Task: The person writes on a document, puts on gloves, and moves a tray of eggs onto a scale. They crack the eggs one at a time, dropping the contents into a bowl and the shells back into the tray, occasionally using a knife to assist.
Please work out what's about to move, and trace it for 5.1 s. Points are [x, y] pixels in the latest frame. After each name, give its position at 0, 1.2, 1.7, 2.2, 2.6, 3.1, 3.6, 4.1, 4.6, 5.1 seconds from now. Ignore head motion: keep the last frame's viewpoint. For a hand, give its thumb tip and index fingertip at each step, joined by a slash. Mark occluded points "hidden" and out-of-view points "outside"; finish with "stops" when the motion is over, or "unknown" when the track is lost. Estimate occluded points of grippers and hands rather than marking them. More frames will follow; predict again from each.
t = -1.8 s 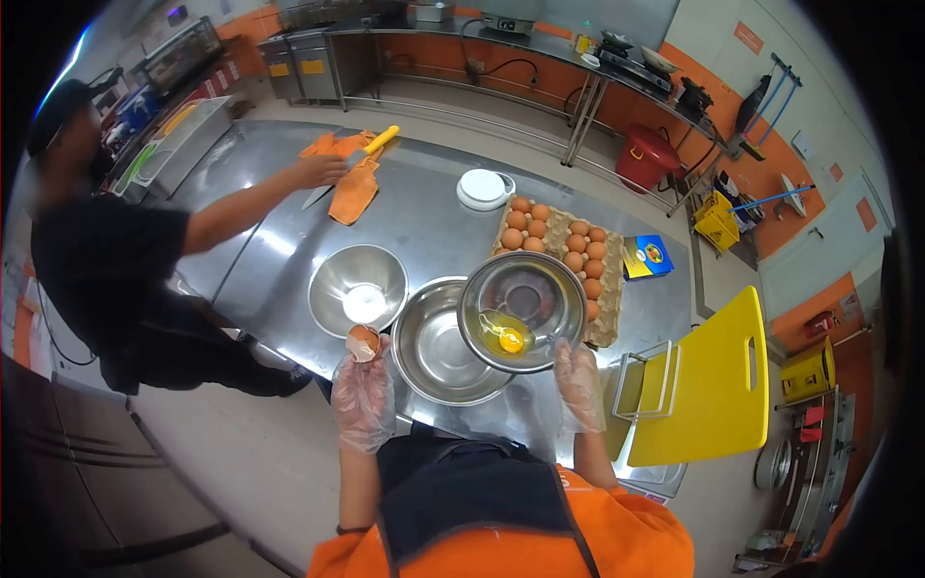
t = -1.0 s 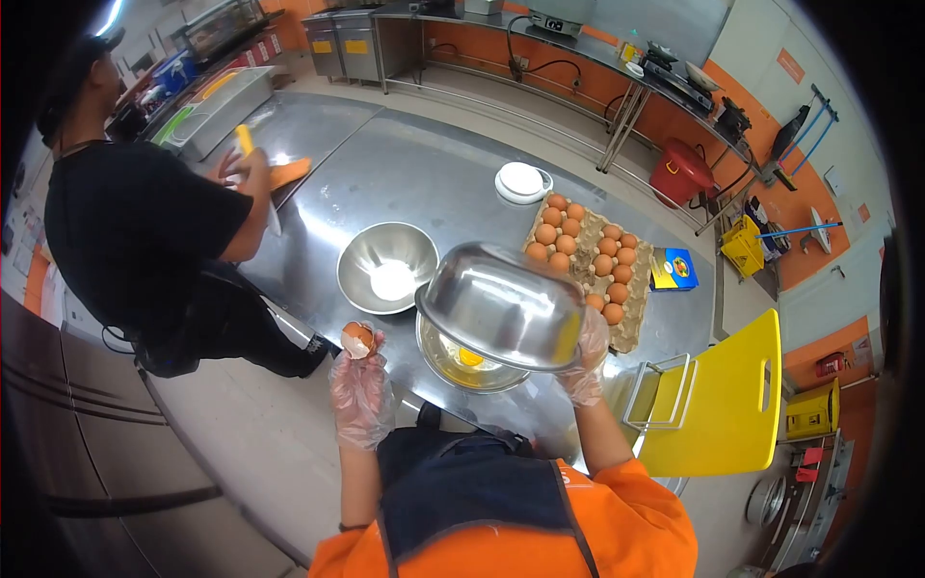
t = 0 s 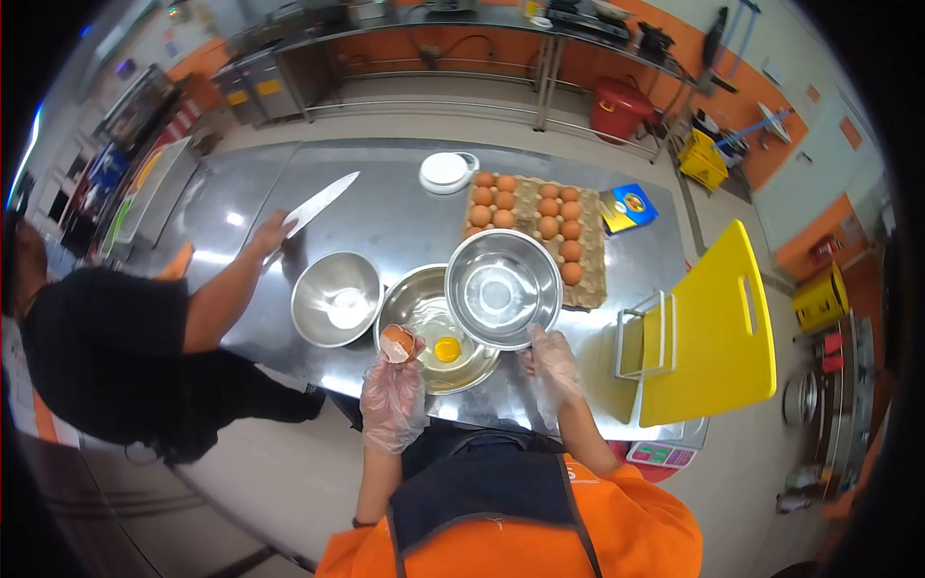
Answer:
small steel bowl: [503, 289] [562, 359] stops
cracked eggshell: [397, 344] [554, 308] [584, 247] [548, 243] stops
brown egg: [547, 268] [547, 268] [547, 268] [547, 268] [546, 269] [565, 343] [551, 344] [549, 348] [543, 352] [554, 351]
left hand: [379, 355]/[396, 332] [547, 295]/[552, 298] [529, 279]/[533, 276] [483, 268]/[488, 262] [482, 283]/[487, 275] [530, 387]/[520, 402] [534, 373]/[530, 394] [535, 373]/[529, 394] [536, 370]/[529, 398] [543, 366]/[529, 361]
right hand: [533, 325]/[527, 348] [554, 313]/[565, 281] [583, 248]/[586, 229] [552, 257]/[559, 242] [547, 263]/[547, 258] [567, 349]/[572, 325] [551, 359]/[553, 338] [549, 359]/[553, 336] [543, 367]/[548, 345] [565, 365]/[572, 354]

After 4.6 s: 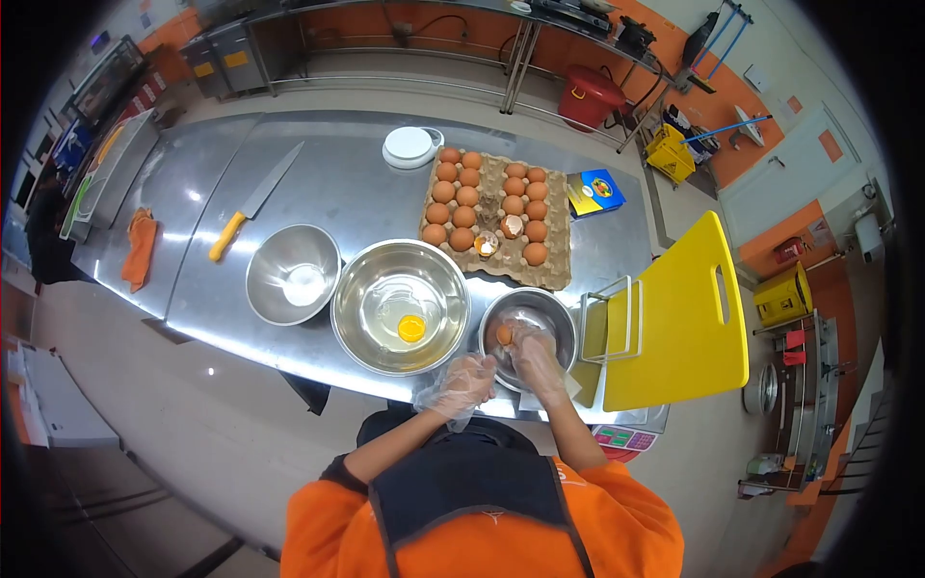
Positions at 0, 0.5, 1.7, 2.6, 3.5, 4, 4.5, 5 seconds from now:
brown egg: [504, 334] [517, 333] [554, 322] [546, 328] [527, 278] [512, 244] stops
left hand: [498, 352]/[491, 381] [507, 349]/[493, 342] [525, 330]/[530, 326] [517, 318]/[509, 322] [520, 279]/[527, 274] [511, 245]/[514, 241] [408, 283]/[413, 268] [347, 317]/[357, 300]
right hand: [505, 349]/[510, 327] [529, 347]/[536, 336] [575, 344]/[588, 323] [570, 339]/[578, 319] [547, 268]/[541, 258] [532, 238]/[528, 231] [568, 338]/[571, 372] [565, 351]/[566, 373]

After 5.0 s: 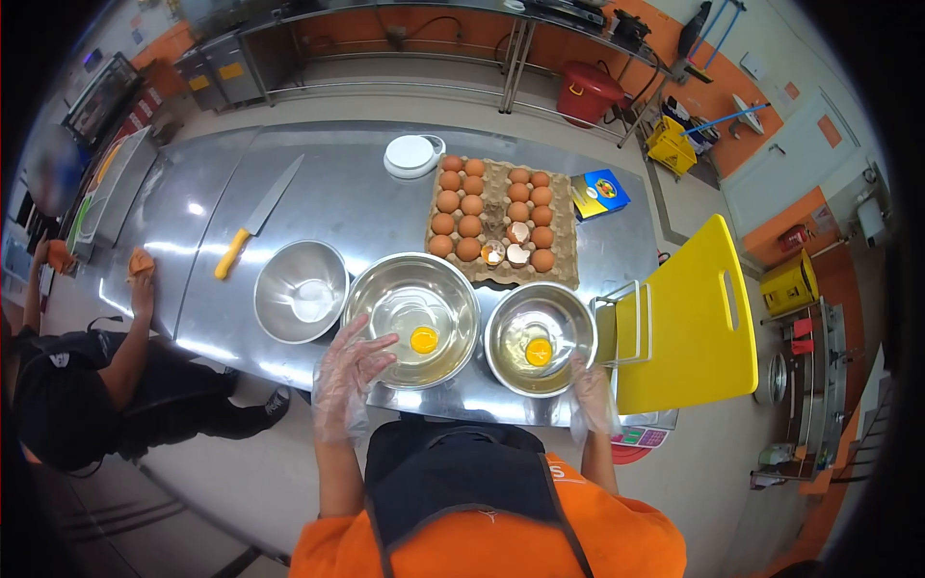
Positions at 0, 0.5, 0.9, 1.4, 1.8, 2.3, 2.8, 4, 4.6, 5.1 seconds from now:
small steel bowl: [541, 340] [476, 267] [424, 273] [432, 280] [427, 279] [540, 335] [536, 343] stops
brown egg: [542, 260] [542, 260] [542, 260] [542, 260] [542, 260] [542, 260] [542, 260] [522, 334] stops
left hand: [359, 338]/[367, 318] [301, 369]/[307, 345] [282, 396]/[285, 372] [291, 390]/[292, 368] [301, 382]/[305, 362] [365, 333]/[371, 315] [384, 314]/[386, 296] [507, 366]/[503, 374] stops
right hand: [575, 357]/[576, 379] [528, 281]/[535, 309] [482, 292]/[485, 292] [497, 279]/[507, 275] [470, 293]/[478, 314] [568, 353]/[567, 376] [563, 276]/[575, 278] [524, 346]/[527, 326] [517, 346]/[528, 321] [518, 338]/[532, 311]

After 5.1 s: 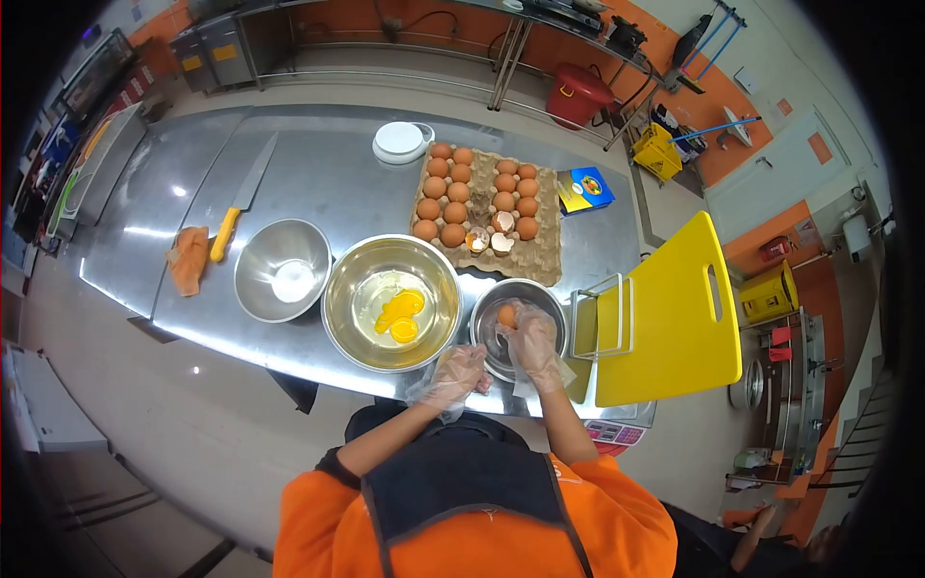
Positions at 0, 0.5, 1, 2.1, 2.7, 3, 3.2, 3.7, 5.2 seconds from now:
brown egg: [506, 315] [501, 324] [504, 321] [507, 315] [523, 319] [530, 314] [533, 316] [531, 315] [532, 325]
left hand: [486, 345]/[487, 357] [485, 344]/[488, 358] [485, 349]/[486, 357] [483, 346]/[485, 353] [513, 326]/[499, 316] [529, 326]/[535, 303] [530, 322]/[536, 304] [529, 318]/[539, 303] [533, 317]/[524, 307]
right hand: [500, 325]/[515, 299] [495, 330]/[511, 304] [495, 333]/[509, 308] [503, 325]/[510, 304] [521, 327]/[527, 306] [533, 326]/[536, 304] [539, 330]/[544, 302] [549, 326]/[547, 300] [554, 336]/[557, 335]

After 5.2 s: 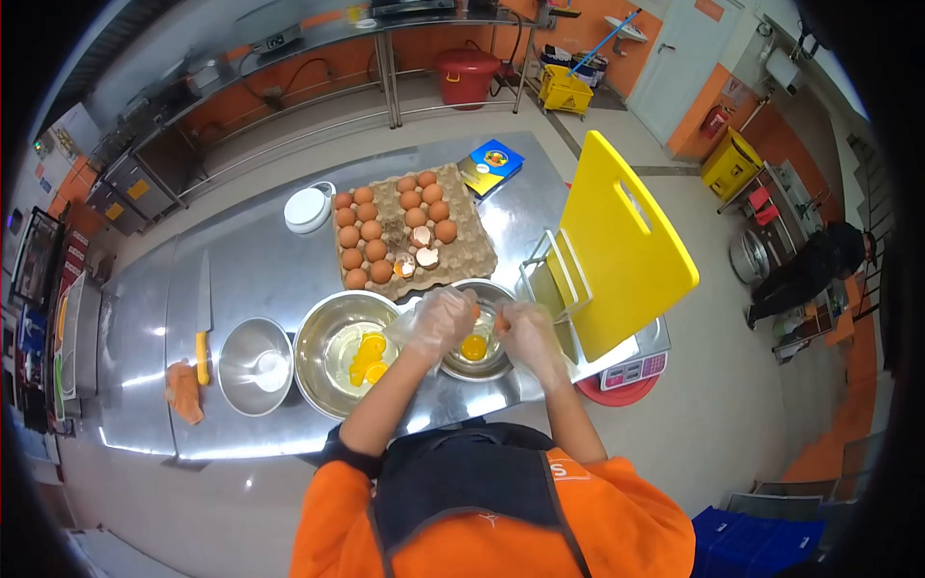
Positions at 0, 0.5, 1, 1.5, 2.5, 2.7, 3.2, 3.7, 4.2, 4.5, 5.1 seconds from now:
small steel bowl: [474, 331] [474, 331] [474, 331] [476, 331] [361, 306] [348, 313] [346, 331] [356, 292] [417, 292] [472, 328] [466, 324]
brown egg: [486, 318] [485, 303] [463, 243] [451, 251] stops
left hand: [475, 313]/[464, 308] [470, 308]/[479, 295] [415, 290]/[435, 292] [340, 326]/[360, 316] [251, 448]/[262, 429] [252, 456]/[261, 437] [253, 452]/[263, 432] [268, 435]/[277, 418] [310, 399]/[319, 382] [330, 377]/[340, 360] [307, 365]/[315, 349]
right hand: [503, 321]/[504, 319] [487, 322]/[498, 291] [456, 262]/[463, 229] [521, 342]/[529, 352] [405, 307]/[412, 308] [389, 310]/[389, 305] [390, 324]/[396, 309] [391, 310]/[398, 315] [452, 317]/[454, 326] [508, 329]/[511, 349] [438, 231]/[445, 229]

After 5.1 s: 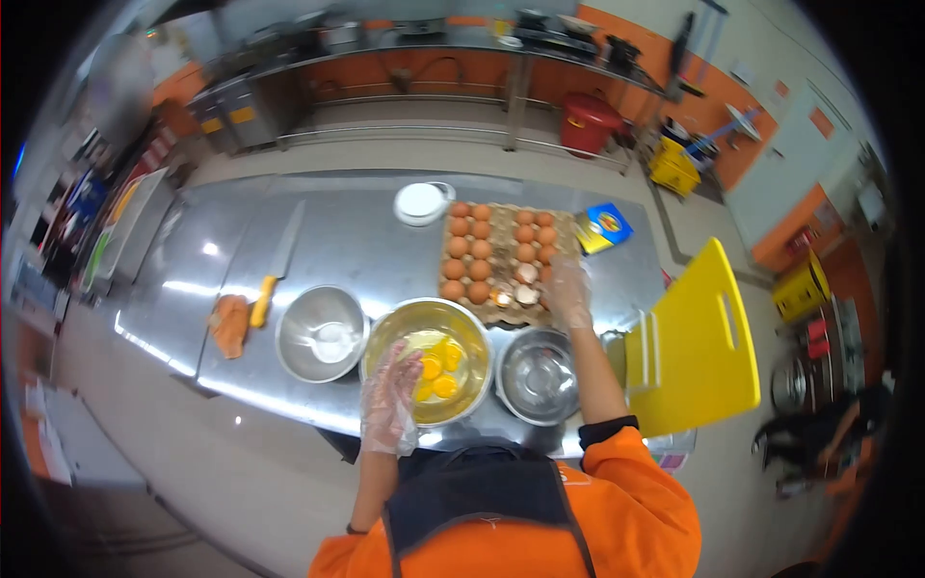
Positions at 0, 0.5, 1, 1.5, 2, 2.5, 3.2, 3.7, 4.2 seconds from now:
brown egg: [548, 275] [548, 275] [551, 273] [461, 320] [260, 400] [220, 394] [281, 322] [528, 330] [587, 345]
yellow-handled knife: [279, 263] [279, 263] [279, 263] [279, 263] [279, 263] [281, 267] [316, 259] [536, 325] [597, 349]
left hand: [391, 358]/[401, 345] [375, 342]/[387, 332] [391, 389]/[402, 380] [399, 389]/[420, 380] [234, 391]/[252, 379] [197, 389]/[208, 377] [252, 305]/[278, 301] [515, 293]/[547, 305] [581, 306]/[606, 333]
right hand: [548, 276]/[554, 276] [550, 282]/[553, 257] [548, 286]/[554, 260] [463, 344]/[449, 308] [245, 291]/[261, 299] [242, 299]/[265, 299] [294, 332]/[314, 335] [543, 416]/[559, 413] [603, 422]/[613, 426]

